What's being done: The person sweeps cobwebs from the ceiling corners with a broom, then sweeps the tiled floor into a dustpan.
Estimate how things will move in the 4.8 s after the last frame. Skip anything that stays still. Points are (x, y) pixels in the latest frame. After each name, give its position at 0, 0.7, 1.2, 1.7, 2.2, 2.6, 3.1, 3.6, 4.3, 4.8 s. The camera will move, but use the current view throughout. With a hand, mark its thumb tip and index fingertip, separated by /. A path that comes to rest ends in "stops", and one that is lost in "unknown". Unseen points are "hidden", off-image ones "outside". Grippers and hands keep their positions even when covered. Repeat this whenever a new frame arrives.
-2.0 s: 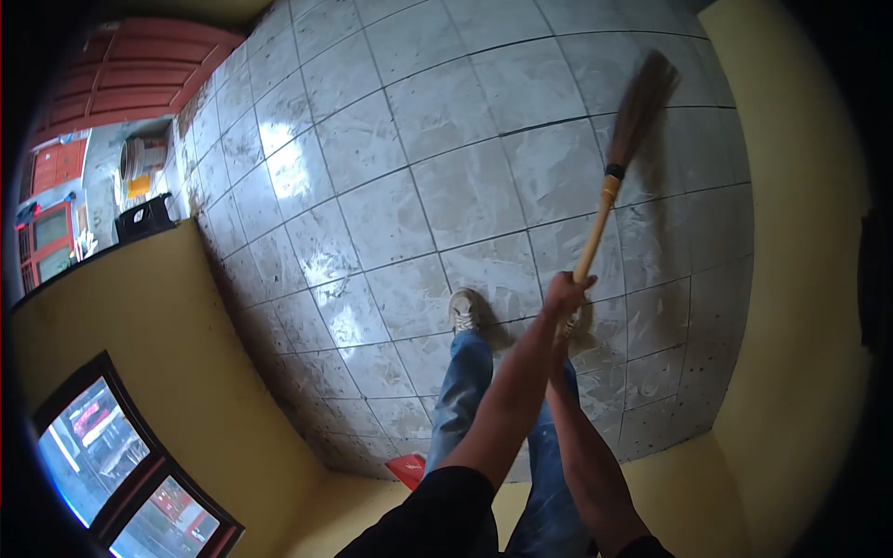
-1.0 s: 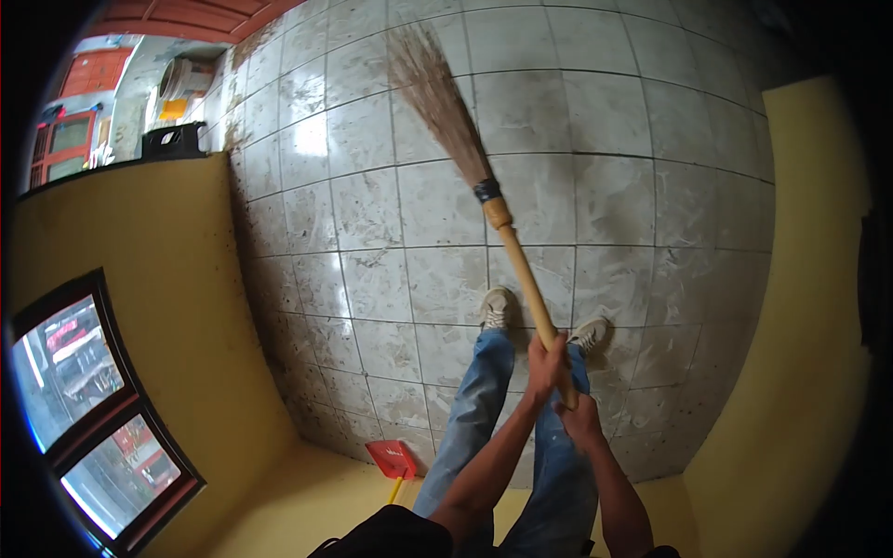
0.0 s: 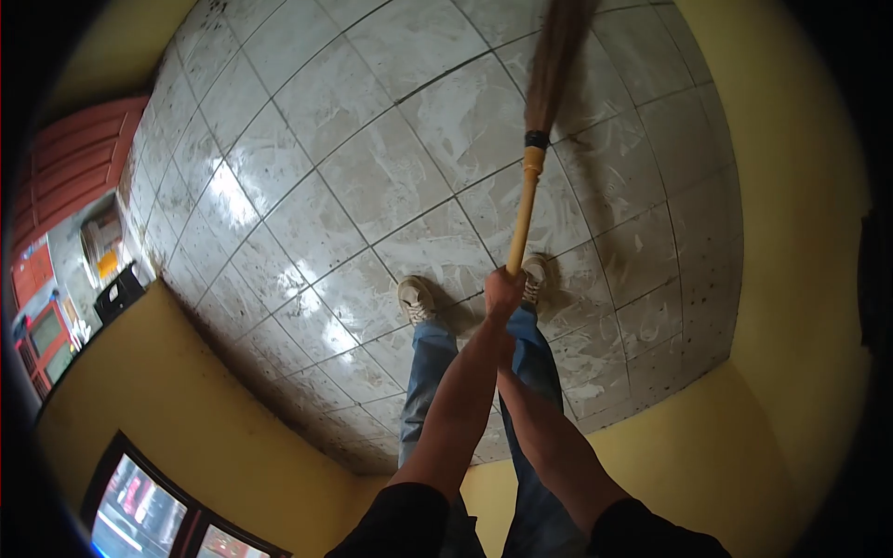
stick broom with wooden handle: (534, 159) (342, 259) (496, 192) (622, 301) (460, 203) (373, 224) (419, 236) (330, 218) (600, 222) (660, 307)
left hand: (521, 270)/(514, 275) (421, 330)/(427, 341) (510, 338)/(502, 338) (538, 339)/(525, 332) (454, 310)/(444, 327) (406, 315)/(407, 339) (447, 346)/(450, 365) (365, 285)/(375, 312) (506, 356)/(498, 332) (574, 331)/(593, 309)
right hand: (473, 335)/(484, 344) (447, 394)/(464, 391) (482, 395)/(491, 397) (444, 352)/(442, 361) (411, 370)/(411, 377) (394, 392)/(405, 391) (441, 430)/(459, 410) (373, 381)/(390, 362) (452, 399)/(439, 396) (550, 357)/(524, 354)

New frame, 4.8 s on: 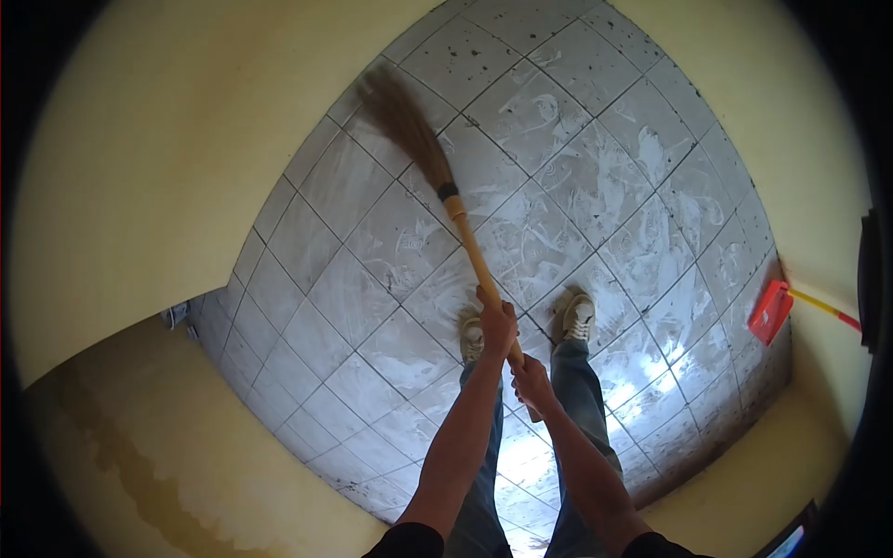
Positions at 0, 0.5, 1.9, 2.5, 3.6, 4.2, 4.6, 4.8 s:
stick broom with wooden handle: (455, 208) (481, 136) (565, 72) outside (610, 10) (614, 10) (715, 69) (769, 171)
left hand: (506, 305)/(482, 288) (491, 278)/(465, 245) (582, 179)/(554, 146) (505, 73)/(479, 40) (574, 95)/(564, 57) (587, 113)/(560, 66) (688, 158)/(670, 108) (736, 263)/(725, 209)
right hand: (510, 355)/(512, 374) (465, 340)/(455, 366) (570, 222)/(565, 257) (481, 102)/(469, 134) (547, 96)/(522, 122) (546, 148)/(509, 185) (698, 195)/(669, 193) (747, 305)/(725, 305)

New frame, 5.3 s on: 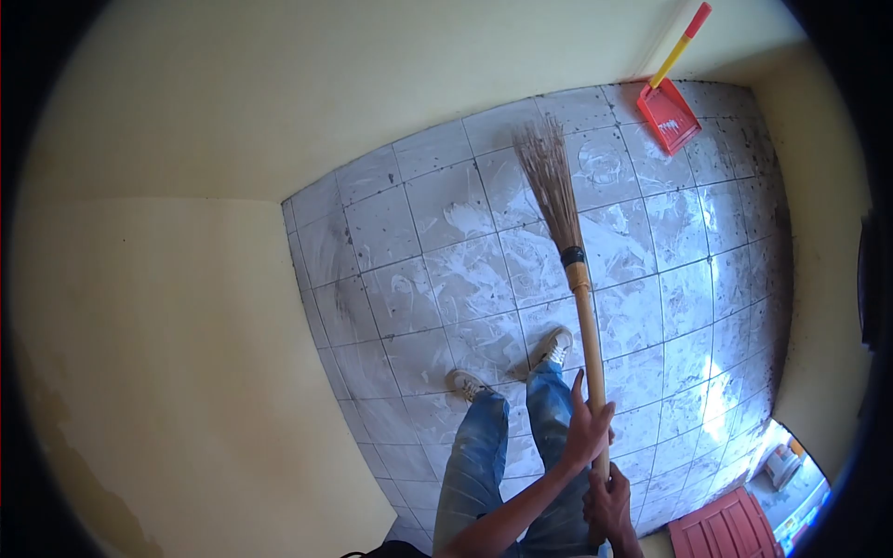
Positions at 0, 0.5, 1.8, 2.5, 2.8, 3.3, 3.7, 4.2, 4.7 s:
stick broom with wooden handle: (578, 275) (371, 370) (348, 352) (510, 313) (553, 336) (497, 382) (410, 419) (442, 375) (405, 385)
left hand: (611, 404)/(582, 375) (454, 431)/(424, 425) (395, 393)/(377, 385) (525, 391)/(504, 362) (493, 433)/(480, 412) (494, 437)/(502, 425) (456, 438)/(443, 433) (489, 404)/(462, 383) (459, 452)/(445, 433)
right hand: (593, 471)/(592, 474) (481, 475)/(490, 469) (410, 432)/(420, 427) (510, 446)/(500, 449) (545, 507)/(545, 493) (540, 537)/(540, 527) (507, 523)/(509, 506) (483, 514)/(497, 485) (466, 522)/(474, 495)

